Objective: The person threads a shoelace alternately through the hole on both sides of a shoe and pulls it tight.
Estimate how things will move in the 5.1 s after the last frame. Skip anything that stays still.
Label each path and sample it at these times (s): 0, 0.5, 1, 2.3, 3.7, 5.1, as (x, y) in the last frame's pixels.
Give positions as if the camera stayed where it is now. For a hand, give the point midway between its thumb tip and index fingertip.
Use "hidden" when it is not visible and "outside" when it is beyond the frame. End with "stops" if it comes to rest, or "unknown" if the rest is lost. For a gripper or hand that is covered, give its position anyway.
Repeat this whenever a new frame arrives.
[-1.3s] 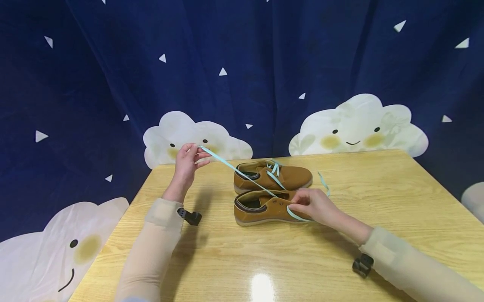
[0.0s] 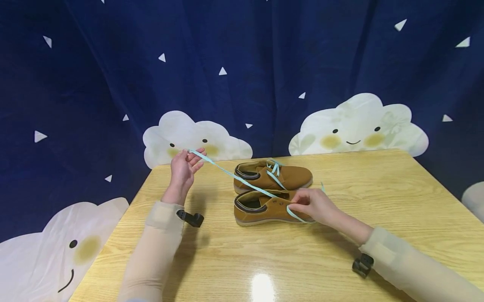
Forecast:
light blue shoelace: (256, 188) (257, 191) (260, 194) (290, 208) stops
left hand: (191, 149) (200, 149) (217, 150) (274, 185) (282, 191) (276, 180)
right hand: (293, 208) (293, 208) (295, 200) (288, 186) (289, 187) (292, 181)

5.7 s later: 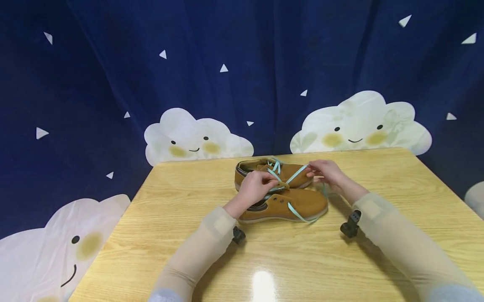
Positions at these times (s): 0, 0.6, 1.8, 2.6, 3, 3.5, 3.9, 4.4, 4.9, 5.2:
left hand: (281, 182) (280, 182) (280, 182) (280, 181) (276, 178) (277, 194) stops
right hand: (310, 165) (334, 149) (366, 139) (354, 137) (354, 147) (337, 152) (319, 166) (301, 199) (292, 210) (288, 207)

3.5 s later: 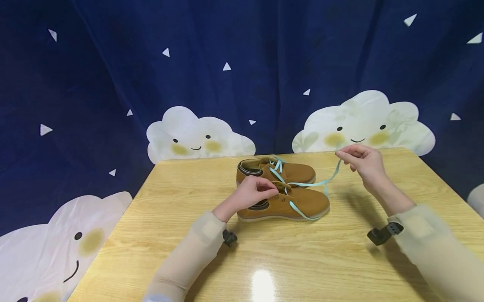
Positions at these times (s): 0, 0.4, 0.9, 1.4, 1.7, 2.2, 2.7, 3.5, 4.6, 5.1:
light blue shoelace: (296, 185) (295, 186) (295, 185) (293, 185) (292, 185) (287, 189) (287, 189) (287, 189) (289, 202) (289, 201)
left hand: (279, 193) (279, 196) (279, 196) (279, 196) (279, 196) (279, 195) (278, 193) (280, 197) (264, 190) (247, 188)
right hand: (339, 151) (322, 165) (303, 198) (293, 209) (290, 206) (289, 199) (287, 200) (288, 202) (288, 199) (297, 190)

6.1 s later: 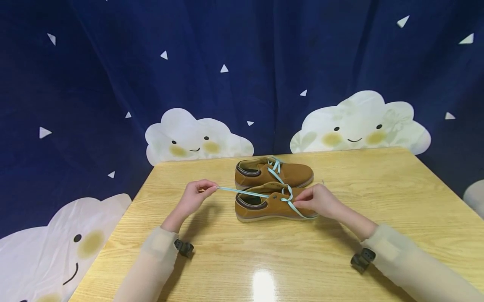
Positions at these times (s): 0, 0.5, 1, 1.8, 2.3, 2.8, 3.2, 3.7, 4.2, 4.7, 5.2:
left hand: (220, 187) (211, 189) (200, 189) (206, 194) (218, 212) (238, 186) (270, 183) (275, 186) stops
right hand: (296, 204) (296, 204) (296, 204) (295, 204) (296, 204) (296, 204) (296, 205) (297, 202) (297, 208) (300, 207) (318, 188)

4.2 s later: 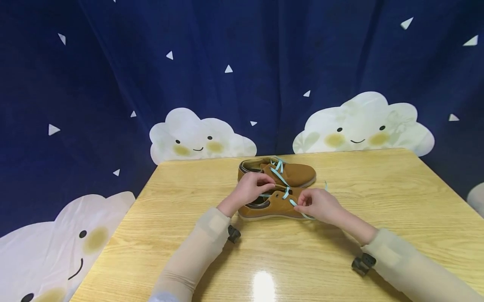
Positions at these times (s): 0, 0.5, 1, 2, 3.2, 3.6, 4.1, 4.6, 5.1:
right hand: (300, 208) (302, 207) (320, 188) (380, 156) (340, 149) (310, 162) (295, 173) (289, 180) (287, 180)

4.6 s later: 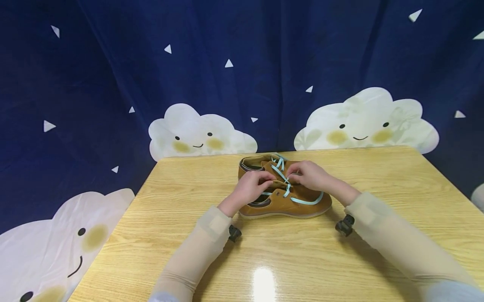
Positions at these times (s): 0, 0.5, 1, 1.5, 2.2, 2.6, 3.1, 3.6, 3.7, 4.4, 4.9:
light blue shoelace: (293, 200) (293, 200) (293, 200) (293, 199) (293, 200) (293, 199) (293, 200) (293, 199) (293, 200) (287, 192) (286, 193)
left hand: (277, 181) (277, 182) (277, 182) (275, 180) (274, 181) (278, 186) (279, 188) (276, 188) (274, 189) (252, 190) (234, 195)

